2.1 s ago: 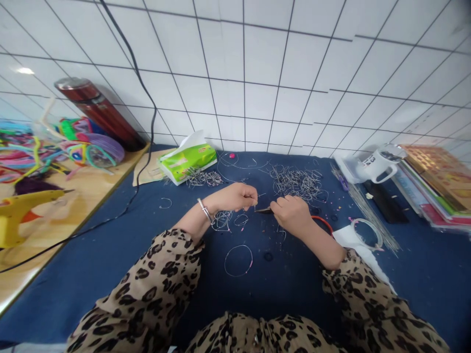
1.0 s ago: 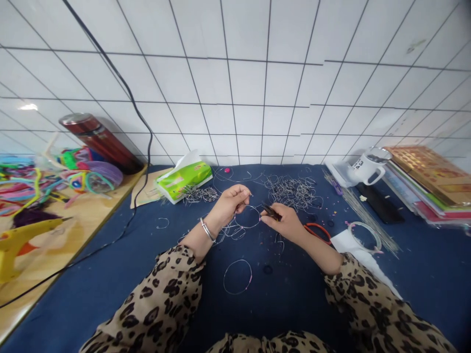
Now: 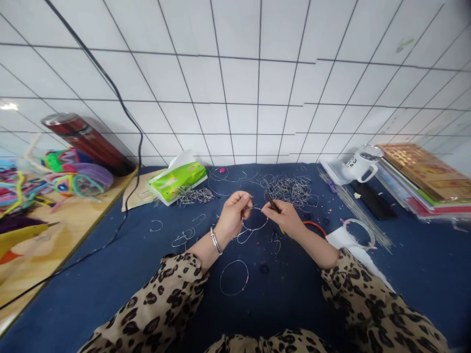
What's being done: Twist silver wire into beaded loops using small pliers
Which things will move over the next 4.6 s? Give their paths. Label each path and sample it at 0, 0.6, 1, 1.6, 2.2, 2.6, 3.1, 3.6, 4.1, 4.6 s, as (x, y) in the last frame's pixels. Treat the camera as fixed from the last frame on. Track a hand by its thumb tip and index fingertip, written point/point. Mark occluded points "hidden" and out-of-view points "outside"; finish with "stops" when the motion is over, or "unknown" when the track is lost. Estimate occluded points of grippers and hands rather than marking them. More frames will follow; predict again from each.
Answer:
beaded silver wire loop: (255, 219) (255, 221) (255, 223) (253, 224) (253, 224) (248, 217) (244, 213) (246, 214) (249, 214) (251, 215)
left hand: (248, 195)/(250, 199) (253, 200)/(252, 203) (257, 206)/(257, 209) (257, 205)/(256, 209) (257, 209)/(255, 208) (252, 203)/(251, 202) (245, 196)/(247, 195) (248, 198)/(250, 198) (249, 198)/(250, 200) (251, 198)/(251, 201)
right hand: (265, 210)/(265, 212) (265, 213)/(267, 217) (266, 215)/(267, 218) (265, 215)/(267, 219) (264, 214)/(266, 219) (271, 201)/(265, 203) (264, 209)/(261, 208) (264, 212)/(270, 204) stops

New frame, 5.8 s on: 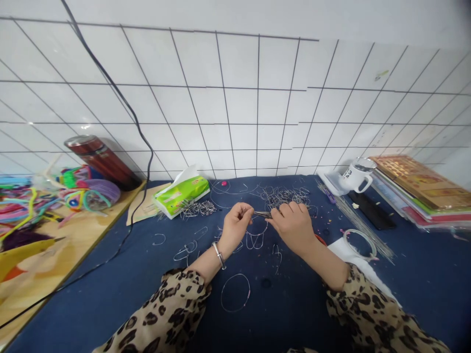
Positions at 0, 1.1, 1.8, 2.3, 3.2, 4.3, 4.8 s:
small yellow-handled pliers: (269, 214) (268, 217) (274, 219) (278, 217) (274, 223) stops
left hand: (253, 210)/(253, 211) (252, 211)/(252, 214) (255, 213)/(254, 214) (255, 213)/(254, 214) (256, 217)/(260, 218) stops
right hand: (270, 219)/(275, 214) (270, 220)/(275, 218) (268, 222)/(280, 228) (273, 221)/(282, 225) (270, 228)/(279, 227) stops

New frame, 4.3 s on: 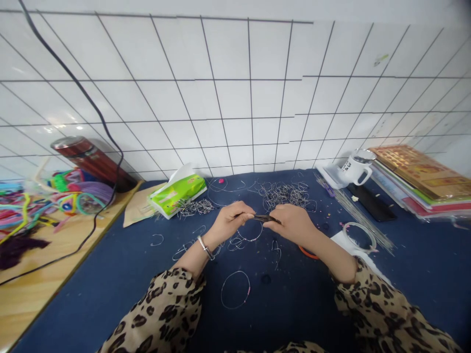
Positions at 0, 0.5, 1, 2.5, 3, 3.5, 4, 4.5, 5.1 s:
small yellow-handled pliers: (269, 219) (269, 218) (270, 219) (263, 224) (257, 230) (260, 228) (256, 237) stops
beaded silver wire loop: (249, 227) (249, 226) (248, 229) (239, 245) (238, 243) (244, 246) (239, 248) (235, 246) (234, 249)
left hand: (252, 215)/(256, 215) (251, 216)/(255, 216) (247, 213)/(250, 215) (238, 234)/(242, 233) (235, 233)/(238, 232) (240, 238)/(245, 233) (236, 231)/(242, 233) stops
right hand: (265, 224)/(277, 223) (264, 223)/(275, 222) (265, 224)/(277, 226) (256, 223)/(253, 224) (251, 232)/(249, 231) (252, 235)/(255, 240) (250, 240)/(254, 244) (251, 240)/(264, 232) (251, 242)/(265, 235)

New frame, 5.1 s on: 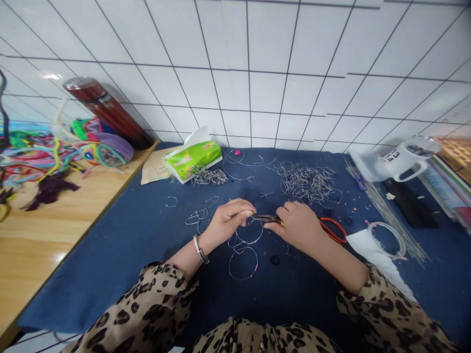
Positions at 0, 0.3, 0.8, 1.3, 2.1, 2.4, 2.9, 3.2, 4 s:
left hand: (251, 213)/(257, 213) (251, 216)/(258, 216) (252, 217)/(258, 218) (253, 219)/(259, 221) (255, 218)/(256, 221) (256, 220)/(256, 222) (254, 220)/(255, 222) (253, 222)/(255, 223) (252, 224)/(254, 225)

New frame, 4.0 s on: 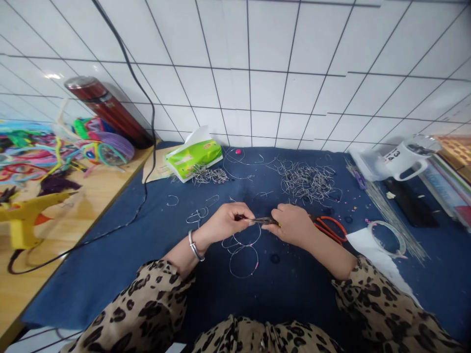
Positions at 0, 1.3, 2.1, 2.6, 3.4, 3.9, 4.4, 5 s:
small yellow-handled pliers: (269, 221) (276, 213) (275, 215) (273, 214) (274, 214) (273, 216) (274, 220) (283, 207)
beaded silver wire loop: (247, 232) (249, 217) (250, 220) (252, 222) (251, 218) (249, 221) (247, 229) (251, 223)
left hand: (253, 222)/(254, 224) (250, 212)/(254, 210) (250, 218)/(258, 214) (253, 217)/(255, 210) (249, 207)/(247, 197) (250, 208)/(250, 207) (249, 214)/(249, 214) (254, 212)/(253, 210)
right hand: (265, 227)/(277, 220) (269, 218)/(278, 217) (272, 220)/(285, 214) (268, 220)/(282, 219) (269, 217)/(281, 227) (268, 219)/(275, 231) (268, 227)/(276, 223) (271, 214)/(279, 216)

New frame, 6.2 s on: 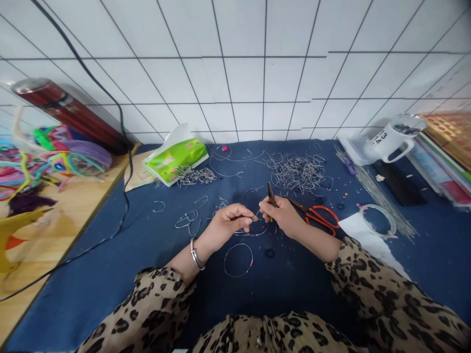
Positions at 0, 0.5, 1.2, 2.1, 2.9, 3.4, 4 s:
small yellow-handled pliers: (272, 200) (273, 202) (270, 201) (269, 206) (276, 195) (261, 211) (261, 212)
beaded silver wire loop: (255, 223) (252, 226) (249, 211) (243, 216) (242, 196) (240, 196) (252, 200)
left hand: (252, 219)/(254, 217) (251, 216)/(253, 216) (232, 200)/(241, 201) (232, 203)/(240, 210) (221, 195)/(227, 197) (220, 196)/(227, 198) (232, 203)/(242, 211)
right hand: (261, 204)/(263, 209) (261, 206)/(263, 212) (260, 209)/(259, 212) (260, 210)/(253, 204) (267, 197)/(264, 197) (257, 216)/(254, 207) (264, 202)/(260, 212)

